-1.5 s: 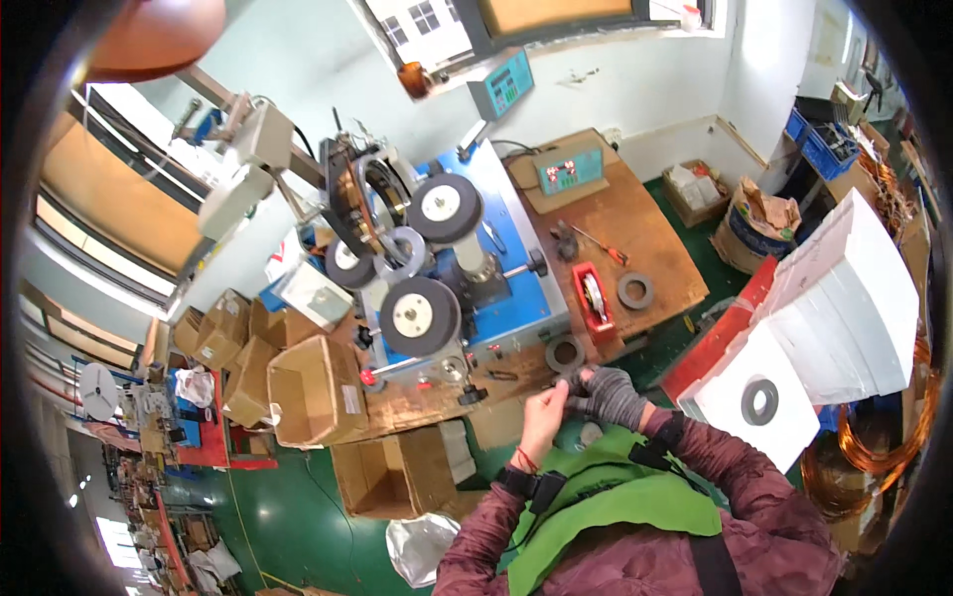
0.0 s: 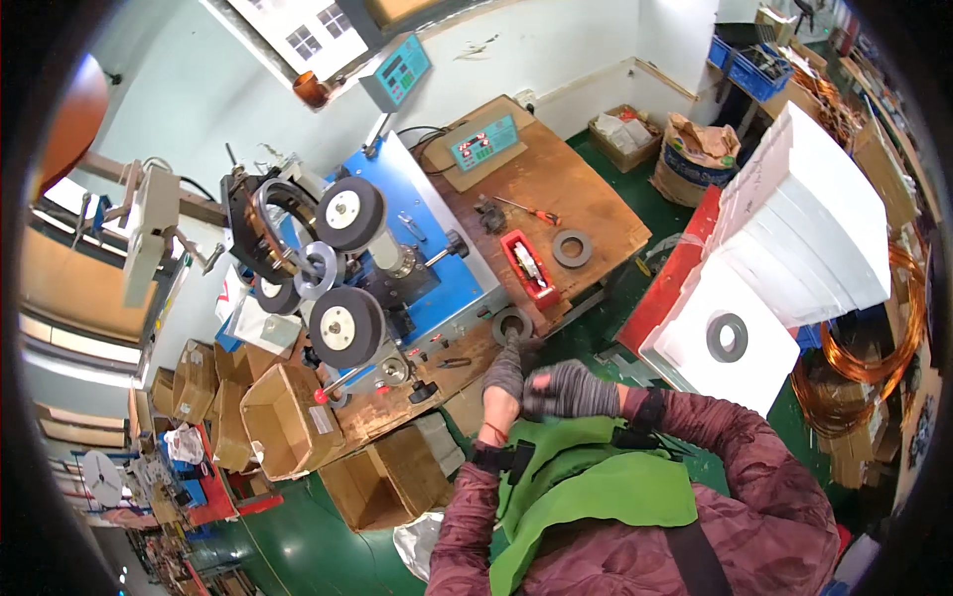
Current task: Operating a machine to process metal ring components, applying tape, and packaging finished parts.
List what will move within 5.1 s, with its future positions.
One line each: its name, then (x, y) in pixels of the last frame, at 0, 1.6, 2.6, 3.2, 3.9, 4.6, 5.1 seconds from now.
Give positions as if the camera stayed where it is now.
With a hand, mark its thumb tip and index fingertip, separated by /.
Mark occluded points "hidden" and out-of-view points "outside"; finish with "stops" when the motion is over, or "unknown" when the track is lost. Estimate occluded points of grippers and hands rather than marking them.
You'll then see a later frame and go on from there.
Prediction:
left hand: (522, 363)/(522, 348) (500, 411)/(499, 402) (458, 479)/(468, 477) (478, 478)/(485, 476) (479, 463)/(477, 462) (468, 461)/(477, 461) (474, 467)/(481, 464)
right hand: (531, 407)/(536, 397) (647, 350)/(648, 339) (652, 349)/(660, 338) stops

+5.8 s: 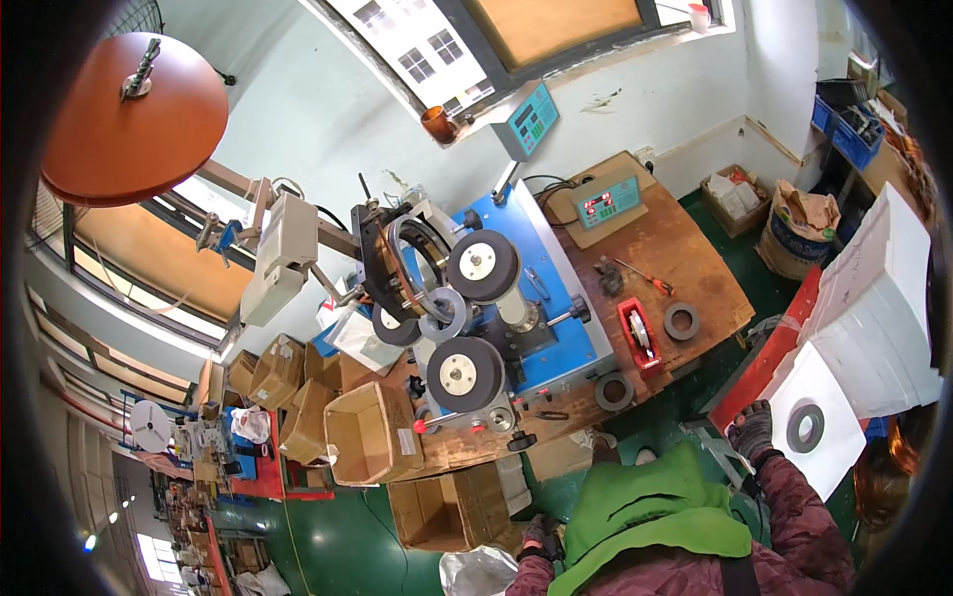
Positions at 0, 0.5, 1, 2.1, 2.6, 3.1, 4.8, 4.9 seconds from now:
left hand: (546, 516)/(552, 517) (548, 514)/(555, 514) (545, 535)/(544, 530) (463, 574)/(470, 574) (451, 539)/(459, 540) (480, 503)/(489, 505) (496, 491)/(504, 489) (499, 489)/(508, 488)
right hand: (732, 430)/(741, 420) (731, 429)/(740, 421) (735, 426)/(743, 419) (568, 443)/(570, 424) (583, 440)/(594, 422) (573, 461)/(578, 452) (598, 580)/(588, 565) (609, 579)/(600, 564)

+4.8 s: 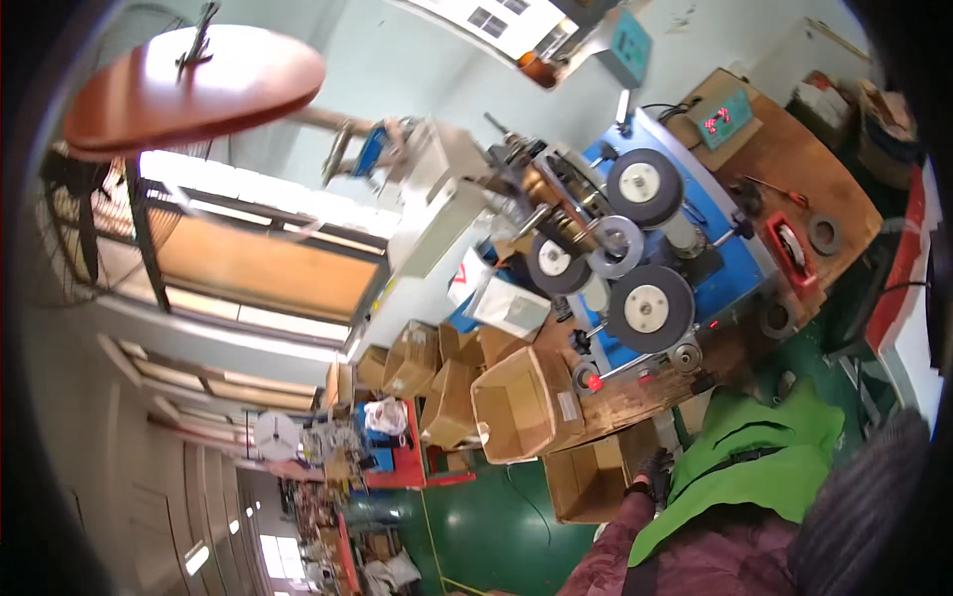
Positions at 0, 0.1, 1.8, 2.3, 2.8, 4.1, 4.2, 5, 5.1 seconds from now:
left hand: (659, 451)/(666, 448) (663, 449)/(670, 447) (643, 372)/(664, 364) (631, 365)/(658, 355) (629, 374)/(655, 367) (626, 384)/(658, 364) (632, 379)/(659, 364) (685, 383)/(676, 370) (640, 383)/(651, 374)
right hand: (827, 514)/(820, 498) (834, 512)/(827, 496) (819, 443)/(823, 441) (848, 420)/(849, 414) (855, 395)/(855, 400) (853, 395)/(855, 398) (855, 398)/(855, 404) (853, 348)/(854, 345) (835, 323)/(836, 316)

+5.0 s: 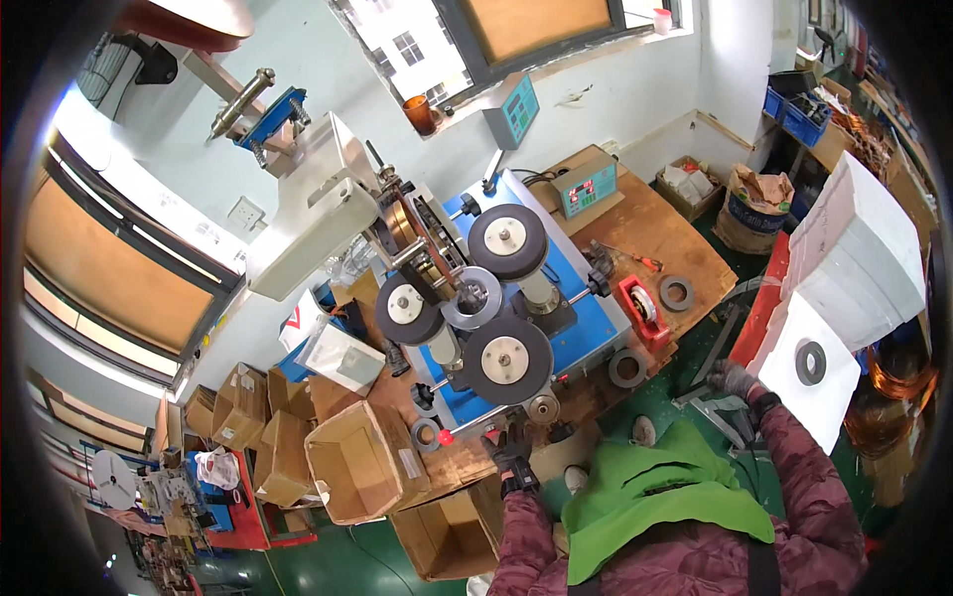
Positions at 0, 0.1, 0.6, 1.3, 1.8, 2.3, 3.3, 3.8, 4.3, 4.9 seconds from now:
silver tape-wrapped ring: (471, 297) (471, 297) (460, 301) (460, 304) (458, 313) (465, 308) (457, 323) (458, 320) (470, 312) (469, 322)
swing roller arm with red-knob lever: (506, 361) (506, 361) (501, 367) (461, 451) stops
left hand: (525, 436)/(513, 425) (479, 440)/(488, 430) (468, 439)/(451, 427) (502, 449)/(507, 428) (448, 331)/(452, 320) (456, 324)/(461, 317) (451, 306)/(464, 294) (448, 312)/(458, 306) (465, 307)/(480, 299) (453, 320)/(463, 313)
right hand: (705, 382)/(705, 380) (686, 363)/(685, 357) (498, 320)/(494, 317) (479, 322)/(482, 331) (543, 283)/(552, 283) (543, 270)/(548, 266) (466, 290)/(457, 300) (450, 294)/(446, 302) (485, 261)/(483, 269) (450, 289)/(453, 285)

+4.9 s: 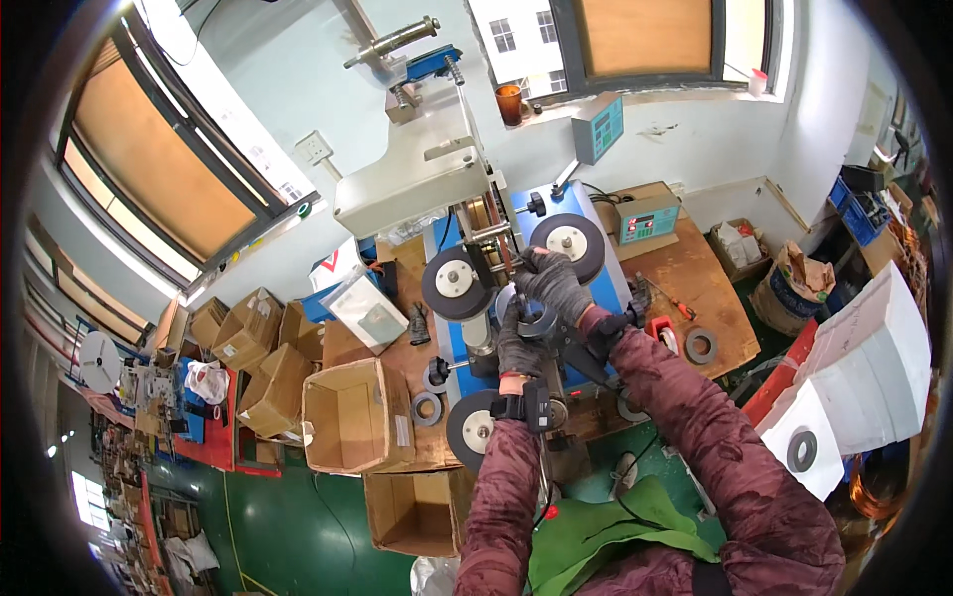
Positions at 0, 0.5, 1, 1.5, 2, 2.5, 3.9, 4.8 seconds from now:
silver tape-wrapped ring: (527, 310) (565, 389) (563, 412) (600, 482) (518, 459) (457, 436) stops
left hand: (509, 304)/(519, 301) (548, 395)/(551, 383) (559, 419)/(557, 409) (599, 499)/(595, 482) (506, 482)/(509, 469) (450, 432)/(446, 432) outside (469, 569)/(458, 565)
right hand: (518, 275)/(521, 272) (618, 286)/(620, 293) (562, 304)/(561, 299) (579, 400)/(573, 388) (659, 467)/(658, 476) (687, 454)/(680, 454) (680, 429)/(677, 439) (749, 498)/(752, 495)

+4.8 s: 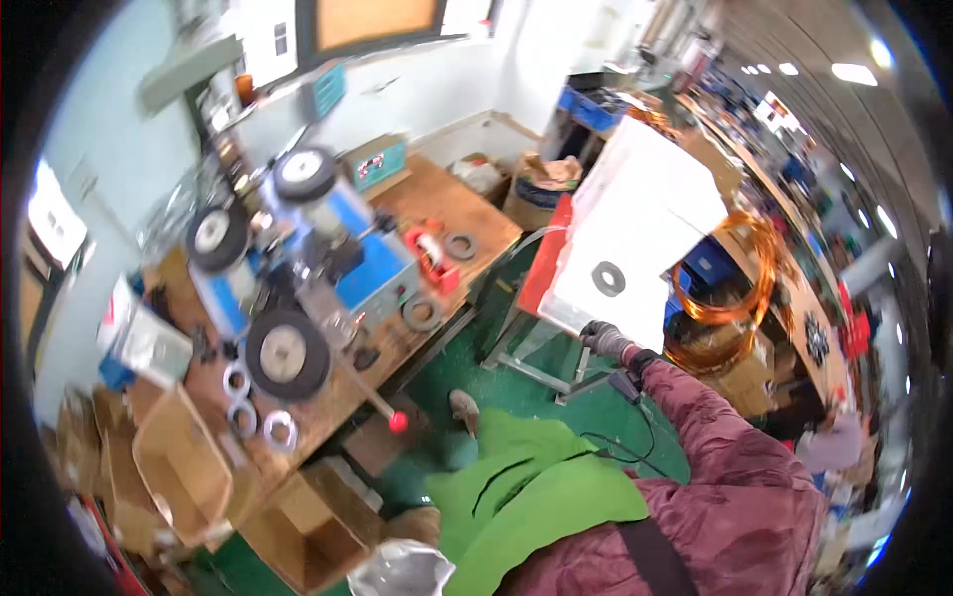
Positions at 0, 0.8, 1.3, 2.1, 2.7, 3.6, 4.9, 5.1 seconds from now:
dark grey metal ring: (608, 279) (610, 279) (342, 269) (278, 230) (277, 225) (281, 225) (271, 219) (272, 214)
swing roller arm with red-knob lever: (286, 355) (286, 355) (286, 355) (286, 355) (286, 355) (286, 355) (294, 273) (308, 271)
left hand: (397, 560)/(386, 564) (291, 573)/(298, 584) (215, 416)/(211, 407) (236, 283)/(249, 280) (255, 247)/(278, 241) (250, 245)/(278, 248) (270, 385)/(283, 391) (278, 384)/(274, 378)
right hand: (591, 337)/(592, 335) (599, 300)/(615, 267) (366, 311)/(340, 242) (292, 263)/(278, 197) (287, 236)/(274, 184) (296, 242)/(293, 253) (293, 239)/(305, 252) (292, 229)/(296, 243)

